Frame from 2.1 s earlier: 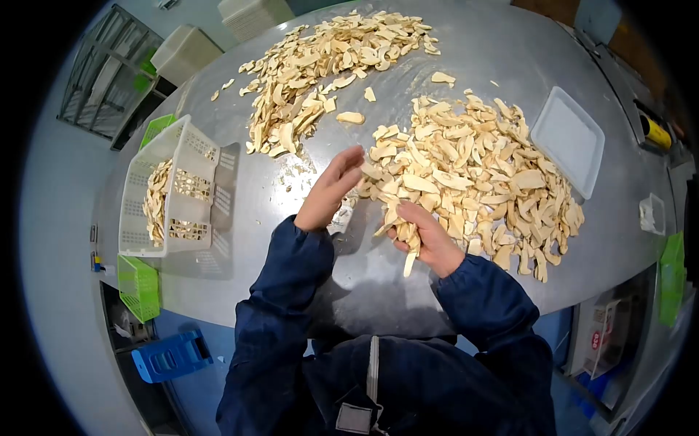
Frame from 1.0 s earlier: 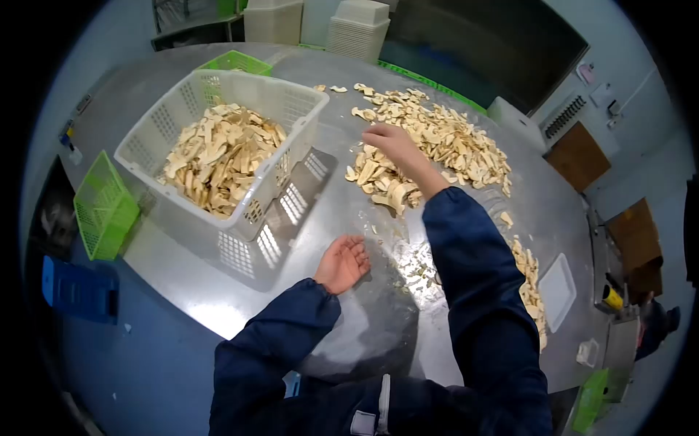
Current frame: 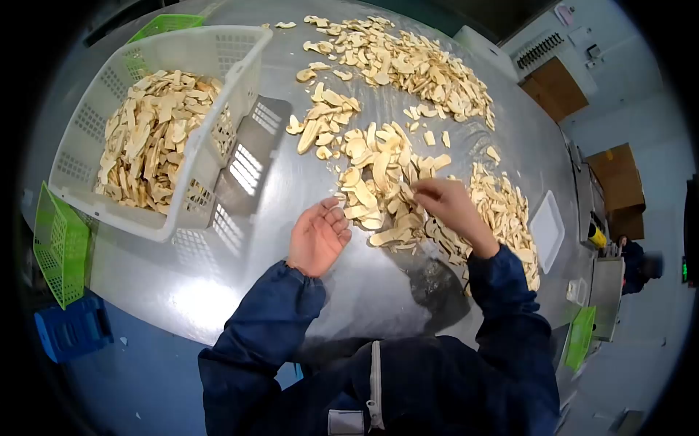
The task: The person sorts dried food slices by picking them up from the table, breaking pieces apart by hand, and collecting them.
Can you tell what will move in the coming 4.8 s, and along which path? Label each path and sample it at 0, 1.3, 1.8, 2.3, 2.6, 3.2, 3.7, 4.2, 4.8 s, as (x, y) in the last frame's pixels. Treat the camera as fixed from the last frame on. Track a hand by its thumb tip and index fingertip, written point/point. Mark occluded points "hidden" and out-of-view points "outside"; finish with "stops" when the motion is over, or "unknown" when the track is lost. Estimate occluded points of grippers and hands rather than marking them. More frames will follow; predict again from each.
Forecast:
bunch of pale dried slices: hidden (368, 240) (354, 241) (327, 243) (322, 230) (323, 239) (328, 240) (332, 241) (338, 252)
left hand: (317, 206)/(334, 202) (362, 244)/(372, 225) (348, 232)/(358, 228) (324, 218)/(342, 209) (313, 211)/(330, 199) (317, 212)/(328, 215) (324, 213)/(338, 210) (327, 211)/(344, 197) (343, 220)/(354, 216)
right hand: (418, 198)/(418, 189) (383, 248)/(382, 244) (387, 250)/(390, 259) (354, 169)/(368, 176) (352, 192)/(358, 177) (386, 199)/(380, 188) (388, 183)/(394, 200) (387, 186)/(383, 181) (372, 217)/(378, 223)

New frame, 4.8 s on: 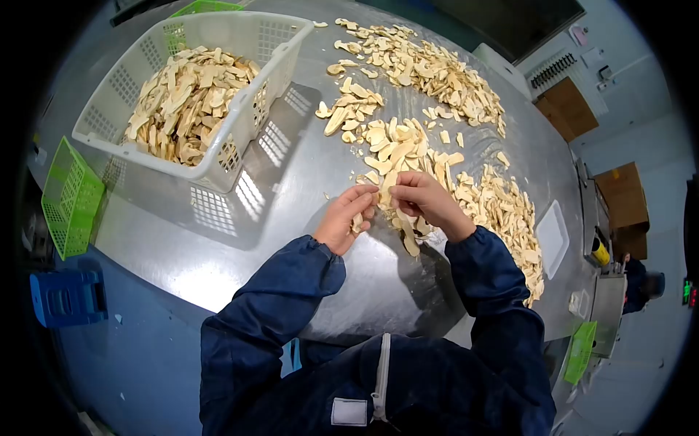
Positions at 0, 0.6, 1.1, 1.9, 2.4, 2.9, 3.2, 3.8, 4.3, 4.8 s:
bunch of pale dried slices: (357, 222) (360, 212) (371, 215) (354, 225) (352, 216) (360, 216) (359, 219) (359, 229) (364, 231) (369, 236)
long narrow dried slice: hidden hidden hidden hidden hidden hidden (412, 226) (414, 209) (383, 218) (384, 225)
left hand: (365, 191)/(375, 190) (380, 210)/(376, 208) (379, 209)/(381, 206) (364, 200)/(372, 195) (350, 188)/(357, 183) (379, 206)/(380, 201) (364, 201)/(377, 185) (367, 200)/(375, 205) (377, 209)/(383, 209) (383, 218)/(389, 218)
right hand: (393, 191)/(397, 197) (398, 209)/(400, 215) (408, 197)/(413, 204) (414, 223)/(421, 225) (398, 202)/(396, 189) (403, 200)/(402, 209) (426, 200)/(426, 187) (423, 204)/(421, 207) (407, 223)/(397, 223) (395, 242)/(394, 256)

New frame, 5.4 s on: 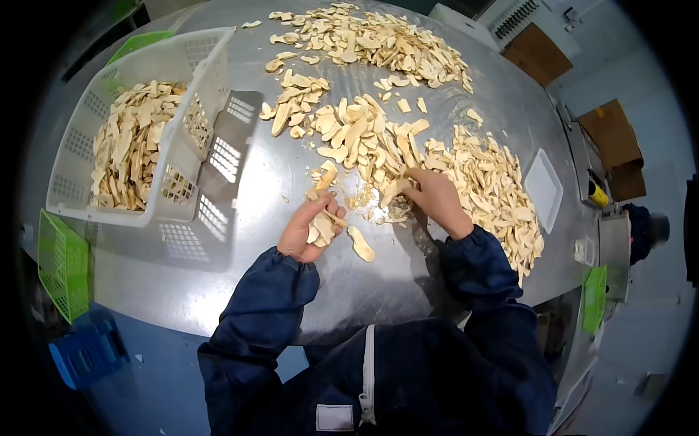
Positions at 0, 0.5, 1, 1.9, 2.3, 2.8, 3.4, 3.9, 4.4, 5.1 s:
bunch of pale dried slices: (322, 228) (328, 227) (341, 227) (349, 236) (347, 236) (330, 226) (319, 221) (326, 228) (324, 227) (321, 222)
broad curved dried slice: (394, 190) (349, 208) (360, 236) (365, 251) (362, 252) hidden hidden hidden hidden hidden
rounded dried slice: hidden hidden hidden hidden hidden hidden hidden (351, 194) (381, 231) (381, 231)
left hand: (320, 198)/(326, 198) (346, 212)/(345, 207) (358, 241)/(354, 237) (362, 252)/(359, 246) (360, 252)/(358, 248) (331, 212)/(345, 208) (307, 197)/(331, 180) (326, 200)/(338, 184) (323, 201)/(333, 183) (312, 194)/(329, 179)
right hand: (406, 183)/(412, 181) (359, 227)/(356, 226) (376, 228)/(378, 227) (377, 221)/(381, 228) (376, 240)/(374, 238) (397, 167)/(401, 172) (392, 176)/(396, 174) (367, 209)/(375, 201) (393, 158)/(404, 159) (387, 145)/(395, 146)

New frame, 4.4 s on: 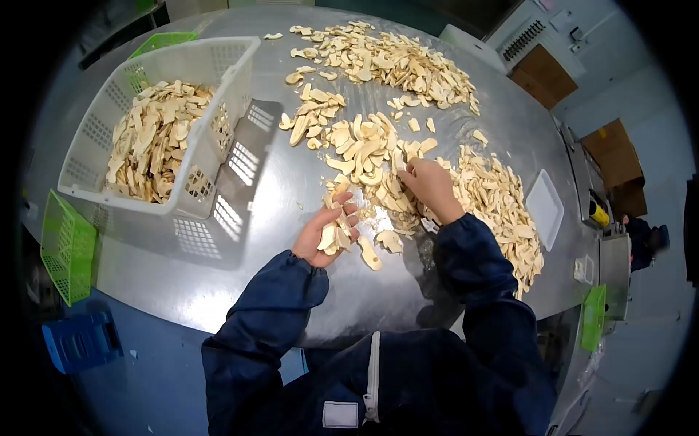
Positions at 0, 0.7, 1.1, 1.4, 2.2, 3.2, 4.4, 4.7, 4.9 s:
left hand: (336, 208)/(346, 193) (326, 202)/(343, 190) (329, 199)/(344, 189) (332, 202)/(346, 191) (327, 202)/(336, 185) (322, 197)/(345, 187) (328, 200)/(350, 193) (334, 208)/(353, 199) (336, 213)/(345, 195)
right hand: (403, 173)/(413, 175) (398, 161)/(405, 162) (395, 187)/(397, 181) (404, 185)/(401, 189) (388, 210)/(382, 199) (397, 204)/(389, 211) (374, 217)/(378, 182) (405, 173)/(408, 173) (409, 172)/(409, 171)

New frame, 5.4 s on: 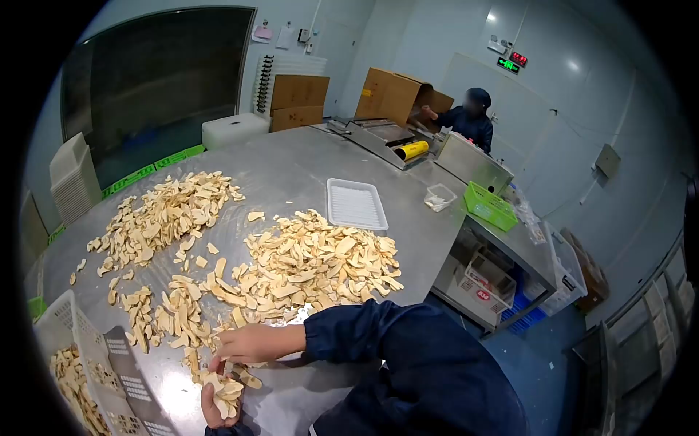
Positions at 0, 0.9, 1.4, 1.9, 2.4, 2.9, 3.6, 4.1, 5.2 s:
bunch of pale dried slices: (225, 395) (221, 392) (198, 390) hidden hidden hidden hidden hidden hidden
small dried slice pieces: hidden hidden hidden hidden hidden (268, 338) (274, 327) (277, 324) (280, 326)
left hand: (209, 384)/(215, 360) (221, 389)/(217, 359) (193, 391)/(186, 359) unknown
right hand: (234, 361)/(223, 362) (242, 351)/(249, 353) (278, 325)/(273, 329) (288, 341)/(283, 346) (263, 349)/(256, 351) (259, 326)/(252, 344) (261, 318)/(255, 332) (262, 315)/(254, 327) (262, 313)/(253, 326)

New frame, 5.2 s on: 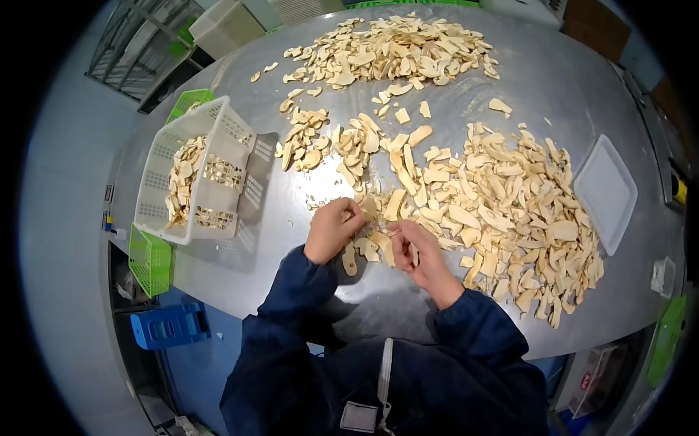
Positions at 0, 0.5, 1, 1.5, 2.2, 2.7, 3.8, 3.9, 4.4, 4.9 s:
small dried slice pieces: (414, 254) (411, 256) (407, 255) (408, 258) (410, 262) (411, 267) (366, 314) (369, 307) (380, 289) (398, 270)
oblong dried slice: (347, 174) (344, 171) (362, 215) (394, 235) (391, 251) (392, 255) hidden hidden hidden hidden
wavy dried slice: hidden hidden hidden hidden hidden hidden (375, 253) (375, 253) (365, 242) (374, 251)
left hand: (365, 218)/(359, 218) (356, 178)/(341, 163) (353, 227)/(359, 222) (382, 247)/(384, 249) (383, 263)/(383, 265) (386, 264)/(384, 267) (336, 240)/(333, 232) (345, 246)/(341, 235) (355, 249)/(355, 256) (364, 268)/(360, 268)
right hand: (409, 226)/(390, 229) (404, 232)/(392, 237) (398, 231)/(390, 228) (407, 226)/(408, 231) (400, 235)/(394, 239) (402, 235)/(398, 242) (366, 327)/(347, 317) (368, 320)/(349, 312) (364, 291)/(355, 288) (382, 250)/(381, 253)

